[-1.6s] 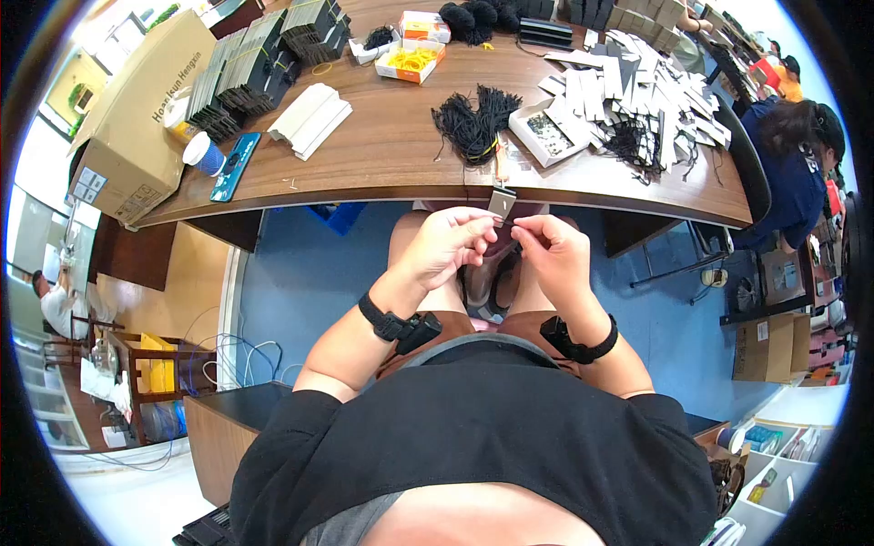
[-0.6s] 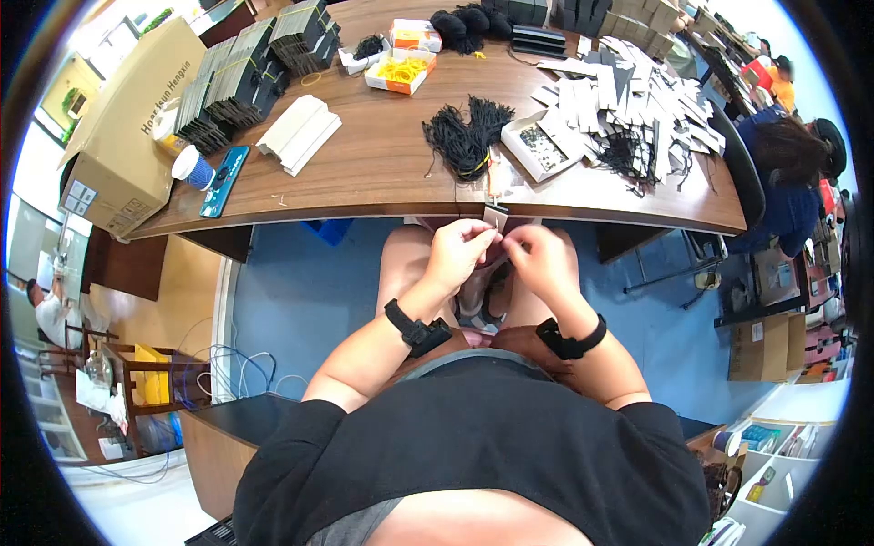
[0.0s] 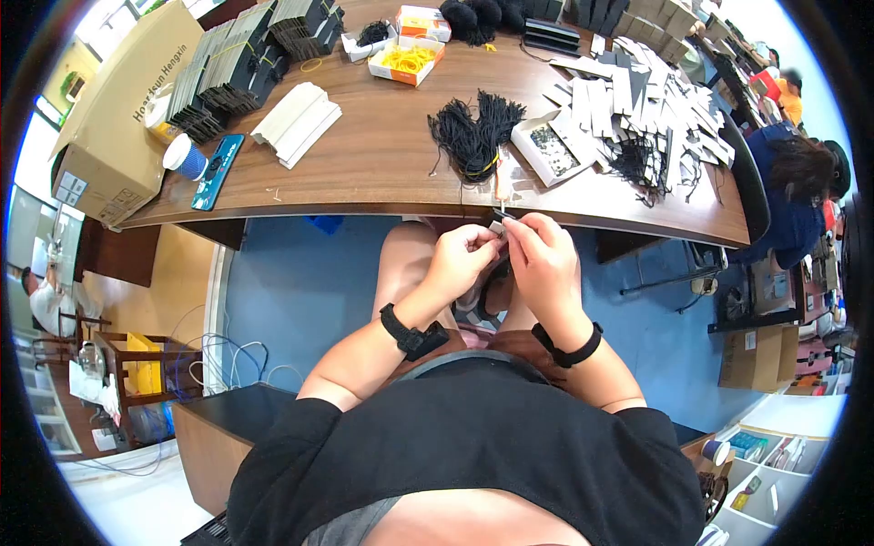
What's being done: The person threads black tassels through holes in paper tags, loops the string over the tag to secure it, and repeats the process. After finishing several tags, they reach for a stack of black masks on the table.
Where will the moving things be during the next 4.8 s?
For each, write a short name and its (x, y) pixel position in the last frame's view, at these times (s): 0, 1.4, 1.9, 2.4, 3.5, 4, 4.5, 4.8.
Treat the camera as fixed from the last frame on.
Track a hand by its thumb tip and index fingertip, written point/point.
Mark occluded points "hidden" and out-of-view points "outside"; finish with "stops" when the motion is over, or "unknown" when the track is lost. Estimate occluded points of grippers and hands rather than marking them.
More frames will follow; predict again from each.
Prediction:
grey paper tag: (498, 228) (495, 259) (500, 264) hidden (492, 314) hidden hidden hidden
left hand: (498, 243)/(500, 241) (462, 271)/(466, 271) (473, 280)/(473, 284) (475, 286)/(484, 294) (495, 292)/(494, 274) (309, 160)/(298, 145) (295, 157)/(294, 150) (423, 229)/(420, 225)
right hand: (514, 235)/(515, 224) (528, 232)/(522, 239) (523, 263)/(501, 247) (486, 290)/(488, 287) (505, 300)/(502, 292) (665, 150)/(676, 142) (582, 214)/(591, 195) (537, 246)/(539, 222)

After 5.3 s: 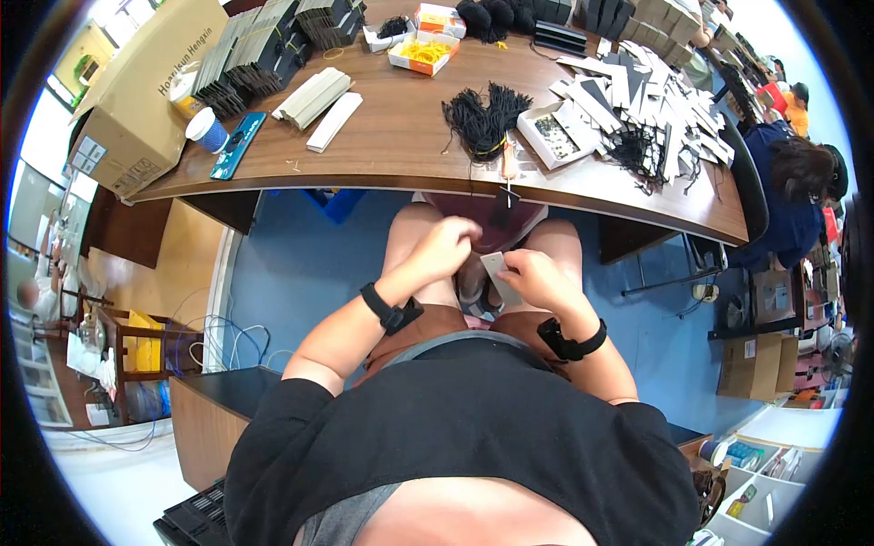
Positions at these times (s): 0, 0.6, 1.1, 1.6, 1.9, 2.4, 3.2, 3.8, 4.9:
grey paper tag: (501, 278) (513, 248) (510, 235) (505, 201) stops
black tassel string: hidden hidden hidden hidden hidden (478, 226) (507, 249) (507, 231) (507, 224)
left hand: (469, 240)/(477, 229) (493, 229)/(494, 229) (489, 218)/(487, 215) (477, 222)/(484, 224) (474, 228)/(483, 235) (479, 189)/(498, 192) (454, 187)/(471, 184) (506, 217)/(521, 220) (514, 231)/(521, 239)
right hand: (501, 272)/(510, 268) (514, 239)/(511, 234) (511, 225)/(519, 230) (491, 168)/(495, 157) (491, 152)/(494, 152) (482, 271)/(487, 270) (565, 238)/(567, 252) (515, 241)/(508, 246) (514, 224)/(514, 223)

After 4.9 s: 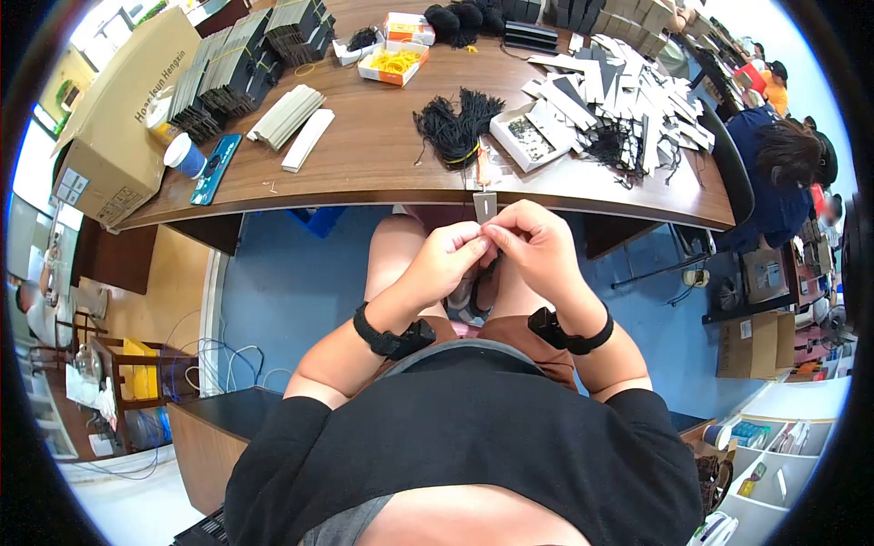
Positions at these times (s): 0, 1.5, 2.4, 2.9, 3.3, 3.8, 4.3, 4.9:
black tassel string: (483, 232) (468, 193) (465, 192) (472, 201) (462, 209) (468, 220) (474, 230) (477, 233)
left hand: (490, 239)/(499, 246) (463, 207)/(474, 205) (464, 208)/(473, 203) (464, 214)/(472, 210) (461, 218)/(468, 222) (463, 230)/(466, 237) (469, 236)/(473, 250) (455, 213)/(461, 226)
right hand: (490, 232)/(490, 230) (541, 118)/(540, 115) (511, 186)/(502, 166) (491, 200)/(479, 176) (470, 216)/(464, 206) (479, 220)/(473, 212) (486, 236)/(486, 224) (496, 251)/(495, 244)

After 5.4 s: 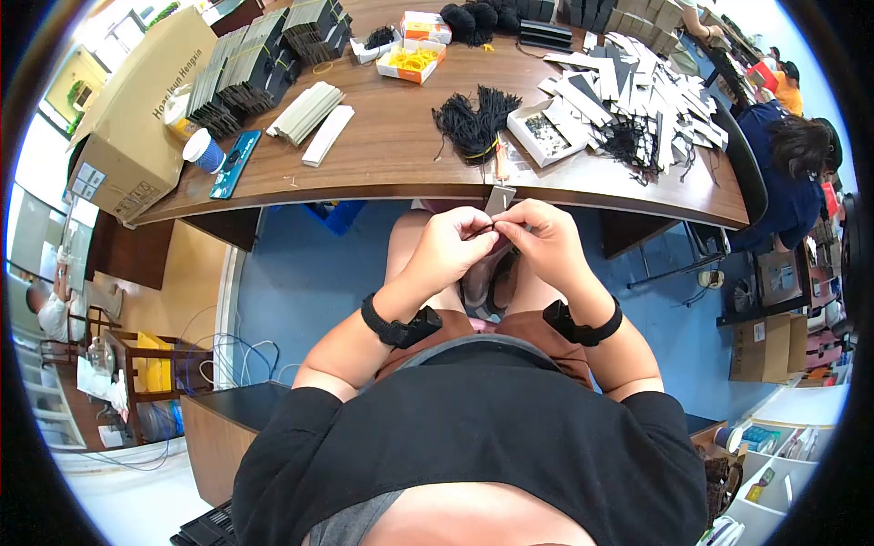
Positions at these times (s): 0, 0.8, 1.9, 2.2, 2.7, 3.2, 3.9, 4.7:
black tassel string: (492, 225) (490, 246) (496, 229) (503, 224) (510, 220) (529, 236) (524, 227) (490, 221)
left hand: (495, 238)/(497, 229) (493, 251)/(491, 246) (496, 235)/(496, 227) (493, 224)/(494, 227) (496, 224)/(504, 220) (517, 240)/(520, 232) (499, 226)/(499, 223) (479, 211)/(488, 221)
right hand: (501, 231)/(500, 224) (501, 255)/(506, 248) (502, 239)/(506, 231) (506, 230)/(512, 225) (523, 226)/(526, 218) (550, 234)/(541, 236) (558, 229)/(554, 217) (498, 227)/(496, 218)

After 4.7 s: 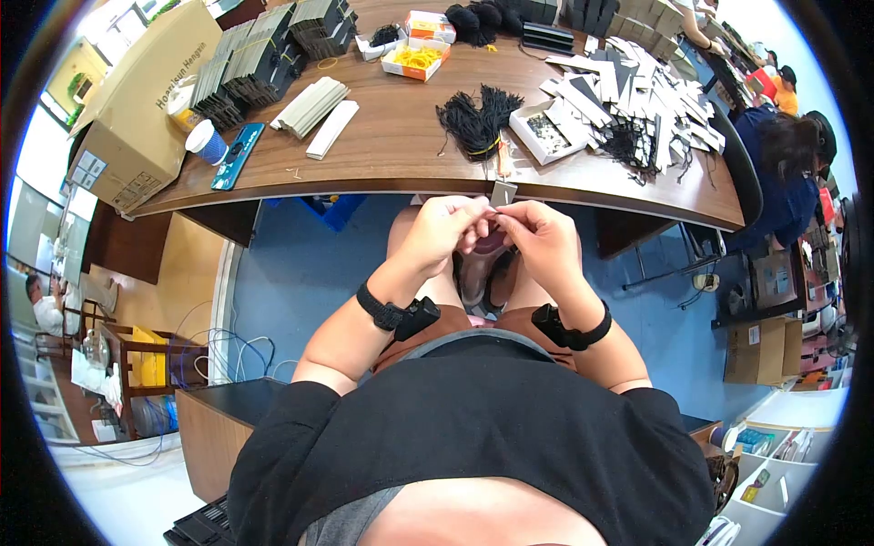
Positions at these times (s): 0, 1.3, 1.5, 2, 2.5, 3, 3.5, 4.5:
grey paper tag: (503, 195) (503, 195) (503, 195) (503, 195) (502, 200) (502, 200) (504, 208) (489, 230)
black tassel string: (493, 214) (505, 216) (500, 214) hidden hidden hidden hidden (491, 233)
left hand: (482, 204)/(491, 215) (500, 219)/(499, 219) (494, 217)/(492, 211) (501, 212)/(501, 215) (491, 219)/(491, 222) (494, 219)/(493, 222) (493, 222)/(494, 224) (468, 239)/(469, 239)
right hand: (500, 220)/(499, 212) (508, 223)/(509, 226) (510, 216)/(513, 215) (507, 228)/(507, 232) (517, 211)/(519, 203) (518, 206)/(519, 199) (512, 212)/(519, 204) (519, 207)/(515, 211)

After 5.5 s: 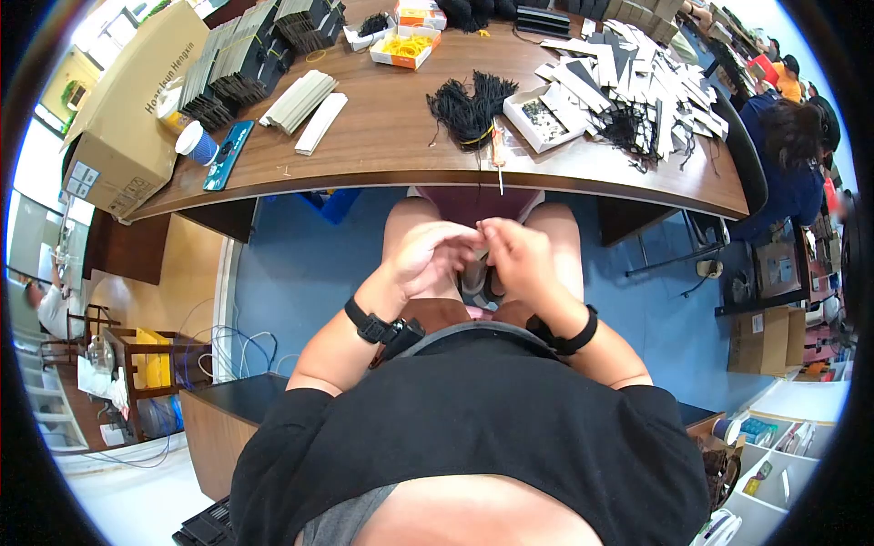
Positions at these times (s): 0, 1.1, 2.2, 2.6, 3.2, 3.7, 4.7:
left hand: (456, 232)/(474, 233) (503, 282)/(530, 270) (317, 137)/(303, 128) (319, 145)/(308, 145) (314, 139)/(305, 130) (352, 127)/(336, 94) (351, 128)/(342, 105)
right hand: (487, 233)/(482, 225) (568, 184)/(554, 187) (634, 98)/(649, 90) (558, 175)/(559, 153) (594, 160)/(591, 144) (577, 28)/outside (546, 25)/(528, 5)

